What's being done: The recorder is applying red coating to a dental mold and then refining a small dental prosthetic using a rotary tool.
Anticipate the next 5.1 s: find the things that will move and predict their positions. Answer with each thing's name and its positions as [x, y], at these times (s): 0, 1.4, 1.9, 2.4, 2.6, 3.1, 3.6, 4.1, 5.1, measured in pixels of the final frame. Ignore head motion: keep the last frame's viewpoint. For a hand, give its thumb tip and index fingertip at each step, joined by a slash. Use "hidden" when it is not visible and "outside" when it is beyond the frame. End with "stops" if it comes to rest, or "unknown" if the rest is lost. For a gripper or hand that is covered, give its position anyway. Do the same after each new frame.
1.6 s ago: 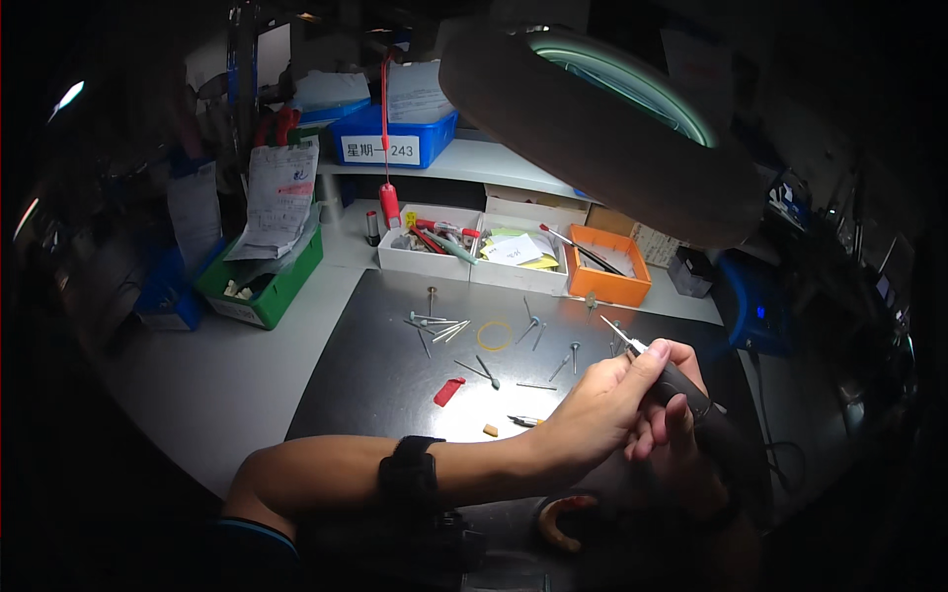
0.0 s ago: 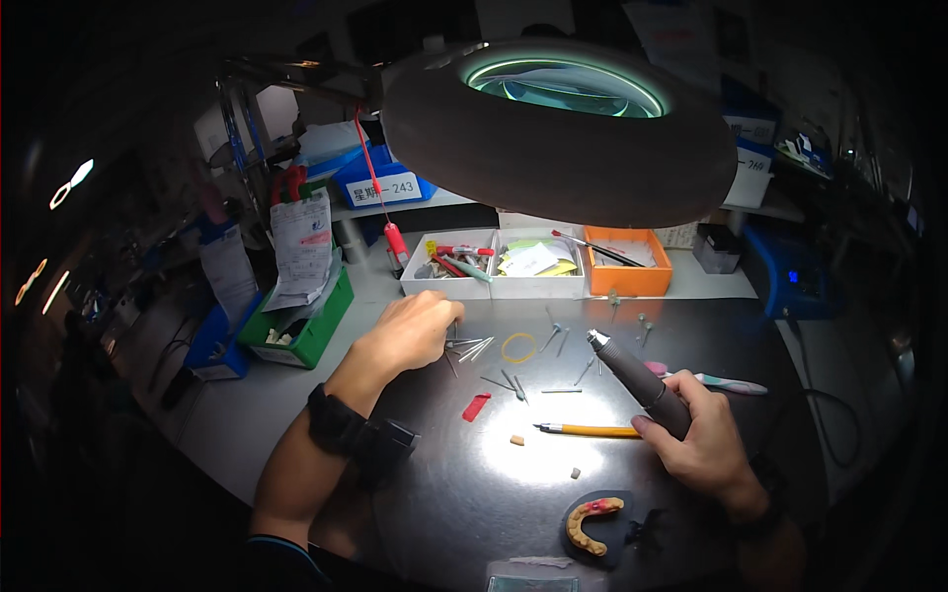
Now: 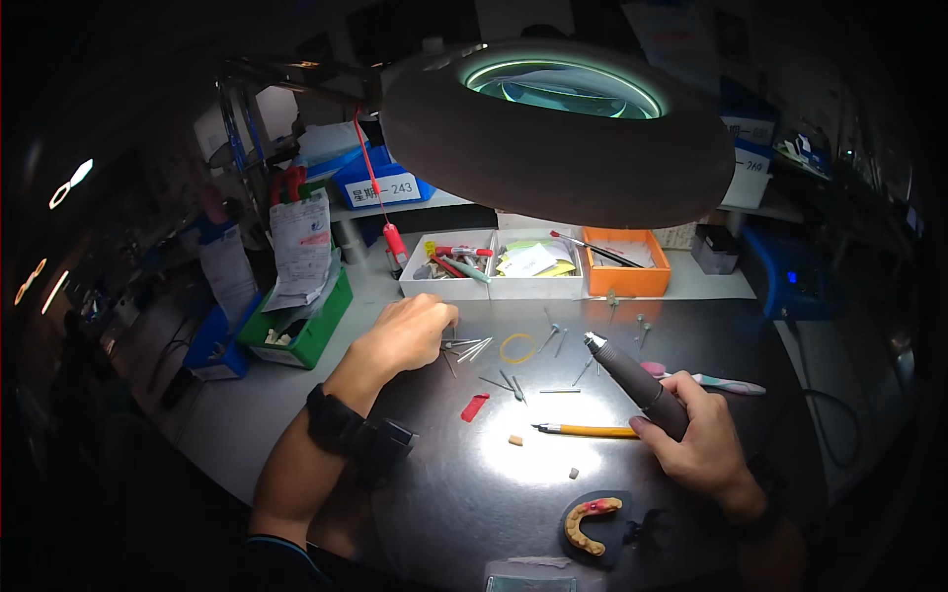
dark gray rotary handpiece: [643, 389] [644, 391] [672, 371] [657, 390] [653, 391] [647, 405] [674, 382] [754, 328] [639, 394]
thin metal bur: [459, 340] hidden hidden hidden hidden [441, 347] stops
green wheel bur: hidden [541, 324] [534, 369] [529, 363] stops
green cone grinding bur: [518, 391] [518, 391] [518, 391] [517, 391] [523, 392] [542, 371] [531, 306] [536, 313] [560, 327]
yellow craft knife: [591, 431] [591, 431] [591, 431] [591, 431] [591, 431] [591, 431] [624, 420] [714, 348] [728, 305]
pink and white toothbrush: [711, 382] [711, 382] [711, 382] [711, 382] [711, 382] [711, 382] [711, 382] [711, 337] [736, 301]
left hand: [432, 335]/[447, 324] [533, 295]/[550, 304] [549, 347]/[549, 350] [501, 389]/[511, 377] [510, 390]/[512, 384] [532, 373]/[542, 365] [516, 314]/[528, 308] [524, 319]/[534, 314] [546, 318]/[549, 308]
right hand: [633, 427]/[655, 398] [642, 420]/[649, 386] [665, 401]/[676, 375] [652, 419]/[662, 388] [651, 421]/[661, 386] [647, 438]/[656, 411] [666, 413]/[671, 403] [746, 342]/[748, 345] [635, 426]/[641, 390]

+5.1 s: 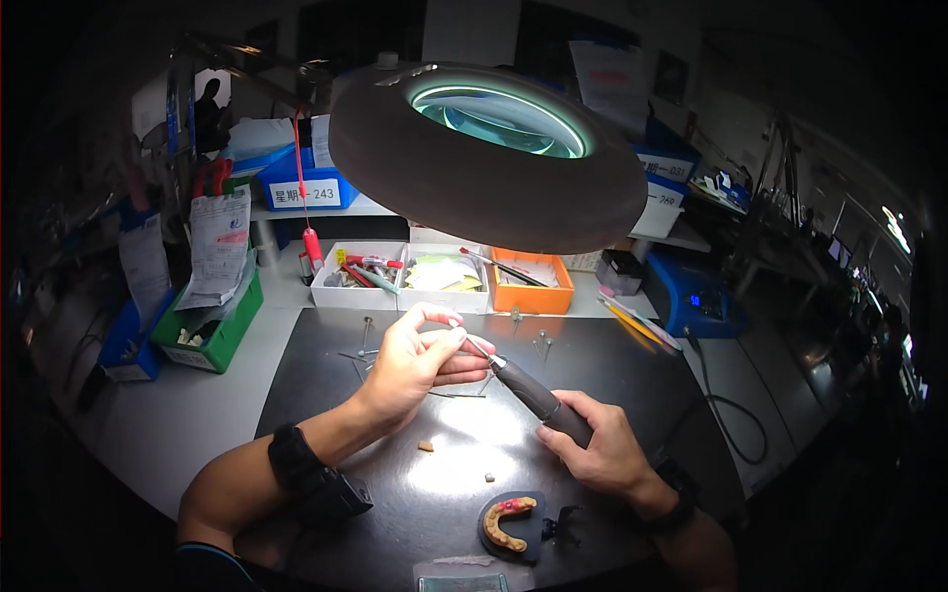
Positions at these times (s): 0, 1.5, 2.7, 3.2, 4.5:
dark gray rotary handpiece: [544, 403] [604, 417] [606, 508] [609, 519] [586, 505]
green cone grinding bur: [468, 339] [533, 356] [535, 467] [537, 482] [514, 498]
small white dental crown: [489, 478] hidden [504, 485] [506, 491] [505, 496]
left hand: [455, 330]/[458, 321] [485, 488]/[496, 470] [490, 483]/[512, 476] [494, 491]/[515, 484] [496, 496]/[512, 495]
right hand: [542, 432]/[545, 400] [593, 449]/[582, 390] [569, 556]/[568, 484] [563, 564]/[564, 495] [551, 519]/[554, 492]

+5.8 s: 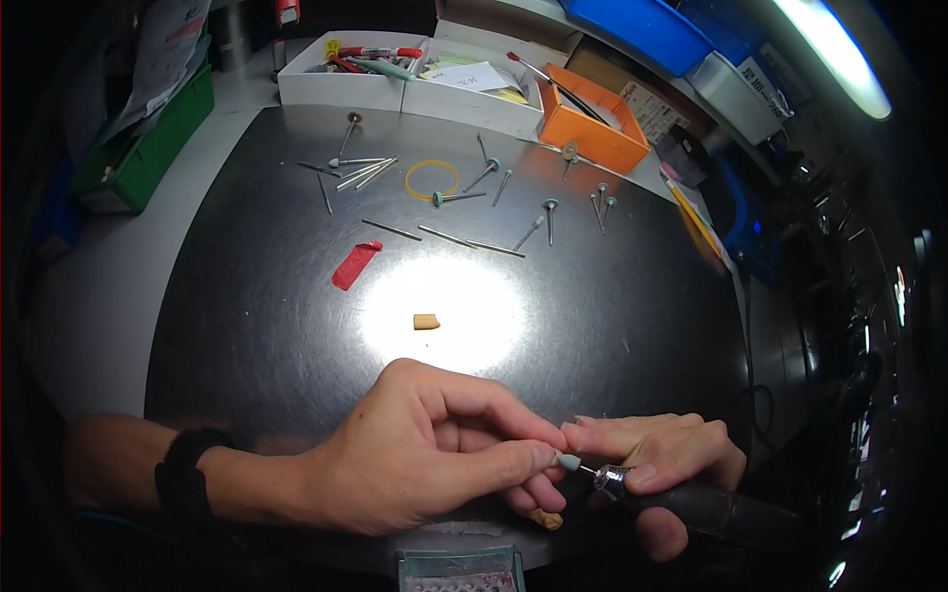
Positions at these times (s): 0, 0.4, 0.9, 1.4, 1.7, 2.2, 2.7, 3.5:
dark gray rotary handpiece: [699, 508] [698, 508] [697, 509] [699, 510] [705, 500] [684, 470] [632, 485] [624, 494]
green cone grinding bur: [573, 465] [572, 461] [573, 459] [571, 461] [582, 449] [608, 350] [575, 381] [602, 376]
dental mold on dark base: [545, 518] [545, 518] [545, 518] [545, 518] [545, 518] [545, 518] [524, 495] [523, 503]
left hand: [540, 457]/[562, 448] [540, 454]/[560, 449] [541, 455]/[561, 446] [538, 453]/[559, 445] [542, 455]/[562, 446] [548, 446]/[548, 428] [526, 522]/[524, 441] [534, 510]/[537, 446]
right hand: [642, 527]/[646, 472] [632, 529]/[638, 476] [628, 528]/[639, 471] [623, 532]/[633, 479] [645, 522]/[649, 459] [576, 466]/[631, 418] [558, 480]/[568, 454] [559, 465]/[582, 460]

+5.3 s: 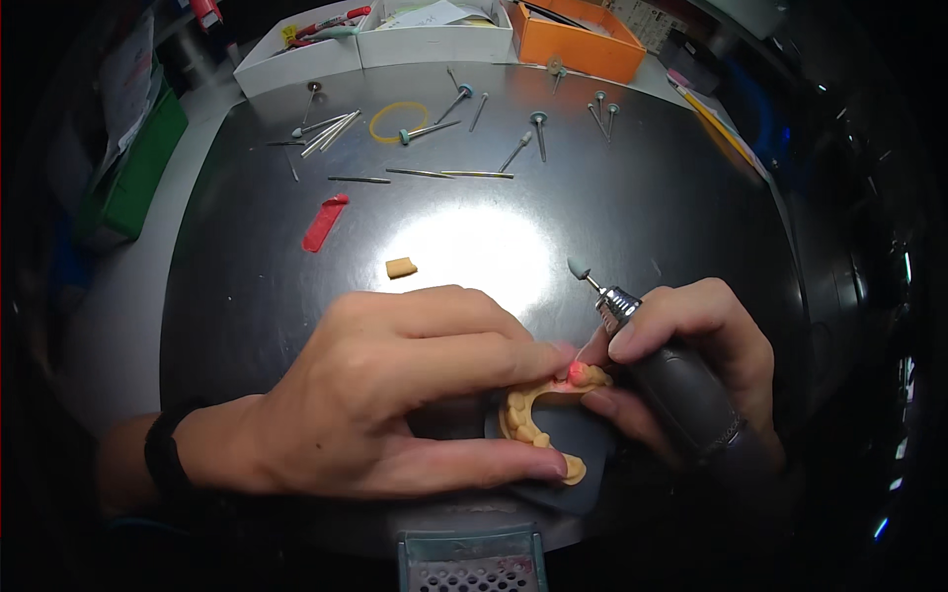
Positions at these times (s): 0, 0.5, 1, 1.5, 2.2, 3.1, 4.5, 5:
dark gray rotary handpiece: [690, 403] [682, 399] [686, 407] [672, 427] [650, 438] [656, 431] [770, 499] [764, 487]
green cone grinding bur: [582, 272] [576, 275] [573, 279] [569, 275] [564, 280] [566, 285] [637, 409] [645, 378]
small white dental crown: hidden hidden hidden [534, 390] [522, 390] hidden [569, 378] [570, 370]
dental mold on dark base: [551, 419] [545, 424] [541, 427] [541, 429] [543, 446] [546, 428] [533, 460] [533, 460]
left hand: [527, 476]/[567, 359] [511, 485]/[554, 364] [533, 499]/[550, 373] [515, 432]/[529, 370] [503, 409]/[486, 392] [515, 393]/[524, 376] [529, 402]/[582, 356] [529, 380]/[583, 346]
right hand: [582, 399]/[623, 343] [578, 393]/[619, 341] [574, 405]/[618, 349] [564, 409]/[609, 359] [570, 410]/[581, 371] [573, 404]/[580, 358] [719, 551]/[704, 434] [725, 528]/[725, 392]

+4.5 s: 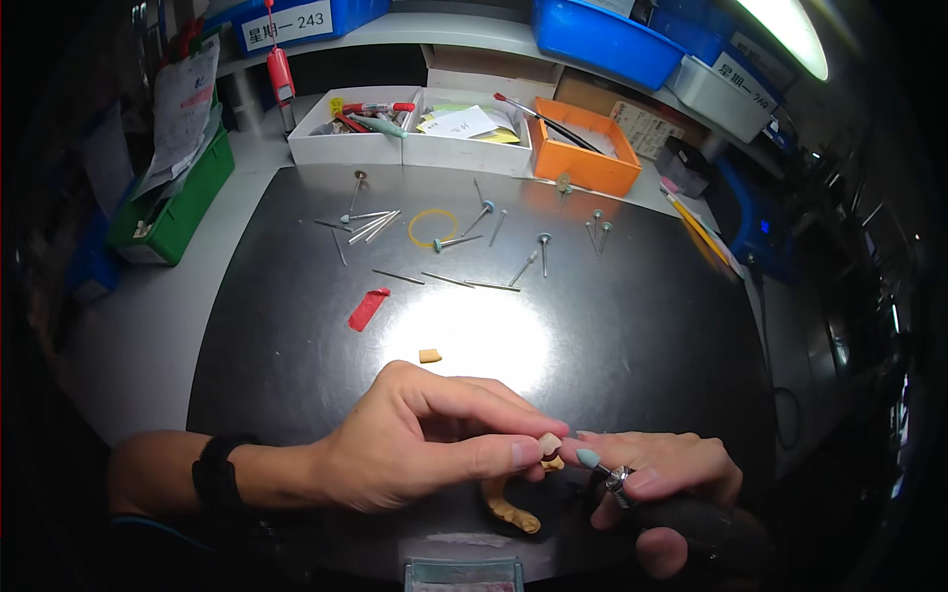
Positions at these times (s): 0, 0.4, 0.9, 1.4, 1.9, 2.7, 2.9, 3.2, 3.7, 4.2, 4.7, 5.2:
dark gray rotary handpiece: [690, 521] [687, 513] [691, 506] [669, 462] [635, 477] [638, 462] [636, 456] [647, 456] [637, 464] [642, 474] [649, 479] [642, 482]
green cone grinding bur: [592, 460] [600, 442] [606, 431] [579, 364] [552, 386] [555, 371] [554, 367] [559, 362] [556, 368] [565, 378] [557, 379] [550, 385]
small white dental crown: [550, 443] [551, 437] [550, 433] hidden hidden hidden hidden hidden hidden [521, 438] [521, 438] [523, 446]
left hand: [521, 457]/[560, 428] [522, 442]/[561, 421] [526, 432]/[563, 424] [482, 412]/[503, 396] [508, 462]/[524, 441] [510, 464]/[527, 447] [506, 462]/[523, 445] [517, 459]/[530, 443] [504, 434]/[518, 419] [486, 425]/[509, 423] [486, 430]/[509, 428] [485, 437]/[508, 436]
right hand: [653, 554]/[641, 479] [657, 539]/[658, 452] [653, 533]/[657, 445] [582, 471]/[591, 405] [549, 487]/[561, 428] [550, 483]/[578, 412] [553, 486]/[582, 403] [561, 470]/[596, 386] [556, 476]/[581, 418] [551, 480]/[581, 431] [556, 482]/[575, 423] [553, 492]/[565, 430]

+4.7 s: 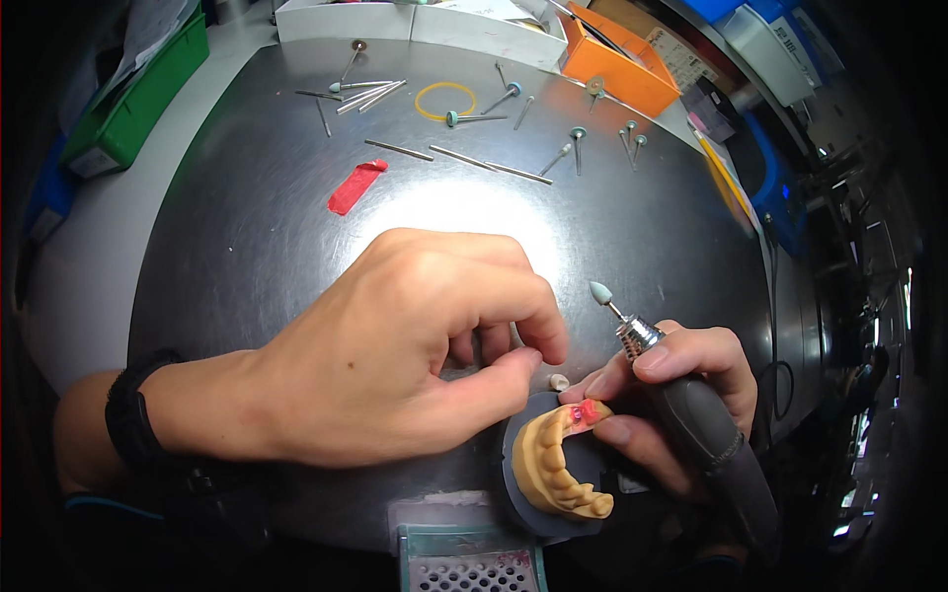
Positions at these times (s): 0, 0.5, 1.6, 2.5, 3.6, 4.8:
dark gray rotary handpiece: [708, 435] [702, 437] [721, 423] [687, 430] hidden hidden
small white dental crown: [557, 382] [558, 382] hidden [555, 331] hidden hidden
dental mold on dark base: [558, 462] [544, 459] [572, 451] [530, 418] [487, 249] [487, 249]
left hand: [507, 357]/[539, 357] [505, 367]/[537, 367] [543, 305]/[566, 291] [543, 362]/[568, 318] [372, 561]/[390, 543] [405, 565]/[410, 530]
right hand: [589, 430]/[628, 357] [587, 442]/[618, 365] [617, 434]/[647, 363] [582, 415]/[605, 353] [629, 290]/[639, 246] [644, 280]/[654, 245]

